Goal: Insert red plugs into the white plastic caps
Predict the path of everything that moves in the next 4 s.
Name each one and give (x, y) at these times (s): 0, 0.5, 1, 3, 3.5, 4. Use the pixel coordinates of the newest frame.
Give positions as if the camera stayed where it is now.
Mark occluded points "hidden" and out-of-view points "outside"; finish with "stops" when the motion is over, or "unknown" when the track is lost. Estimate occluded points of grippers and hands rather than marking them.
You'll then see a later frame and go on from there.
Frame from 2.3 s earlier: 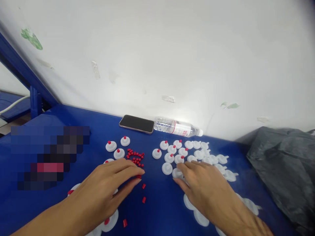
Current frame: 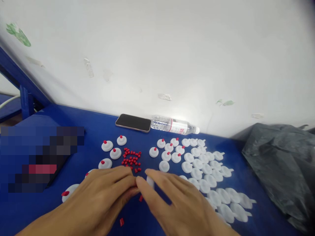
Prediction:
white plastic cap: hidden (189, 165) (175, 167) stops
white plastic cap: (164, 167) (164, 167) (164, 167) (151, 194) (159, 173) (155, 165)
small red plug: (122, 222) (128, 202) (135, 181) hidden (151, 168) (156, 163)

